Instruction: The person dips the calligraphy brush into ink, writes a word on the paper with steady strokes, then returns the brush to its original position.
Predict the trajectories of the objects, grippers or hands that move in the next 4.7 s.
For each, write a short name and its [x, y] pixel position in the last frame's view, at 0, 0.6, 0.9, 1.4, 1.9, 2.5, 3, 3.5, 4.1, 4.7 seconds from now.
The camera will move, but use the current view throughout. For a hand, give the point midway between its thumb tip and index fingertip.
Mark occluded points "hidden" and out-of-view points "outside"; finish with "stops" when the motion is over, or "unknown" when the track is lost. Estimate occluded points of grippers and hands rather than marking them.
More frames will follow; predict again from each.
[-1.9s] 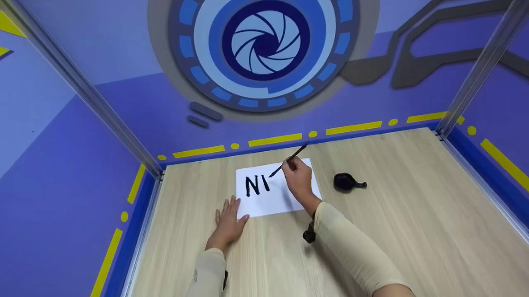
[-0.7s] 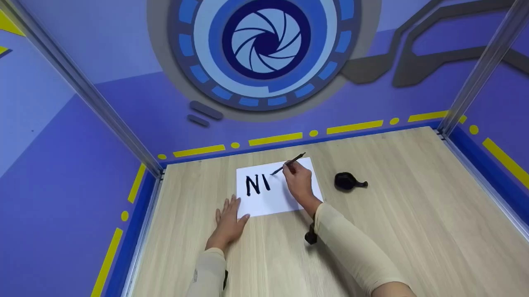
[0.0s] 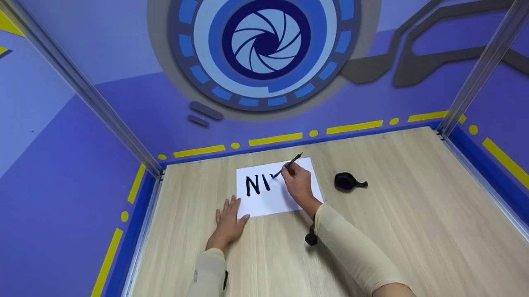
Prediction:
black calligraphy brush: [288, 165] [287, 168] [287, 168] [288, 166] [295, 161] [300, 162] [303, 162] [300, 163] stops
right hand: [286, 172] [285, 175] [284, 176] [284, 174] [292, 167] [296, 168] [300, 167] [297, 167] [296, 169] [293, 170]

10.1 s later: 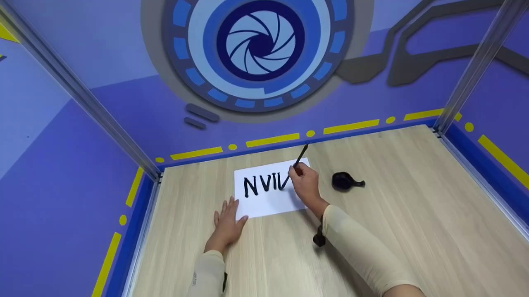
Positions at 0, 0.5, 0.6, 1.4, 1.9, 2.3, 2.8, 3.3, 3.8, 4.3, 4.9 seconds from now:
black calligraphy brush: [295, 167] [300, 161] [301, 161] [304, 164] [301, 165] [300, 165] [300, 164] [303, 169] [299, 166] [306, 162] [309, 163]
right hand: [293, 173] [299, 168] [299, 168] [301, 169] [297, 170] [297, 170] [298, 170] [301, 176] [292, 174] [300, 168] [304, 168]

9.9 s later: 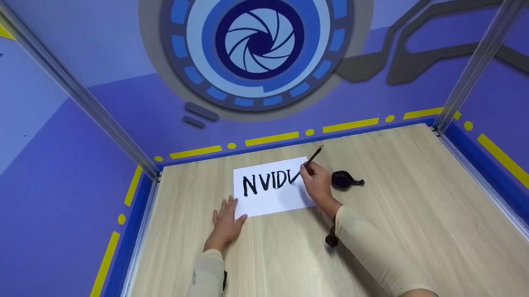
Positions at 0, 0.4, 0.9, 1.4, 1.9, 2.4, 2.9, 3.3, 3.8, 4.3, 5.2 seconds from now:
black calligraphy brush: [307, 164] [306, 164] [311, 162] [315, 165] [315, 166] [316, 167] [317, 167] [318, 167] [318, 166] [322, 159] [319, 160]
right hand: [304, 172] [304, 173] [308, 169] [311, 170] [312, 171] [313, 173] [314, 172] [314, 173] [315, 172] [317, 164] [315, 164]

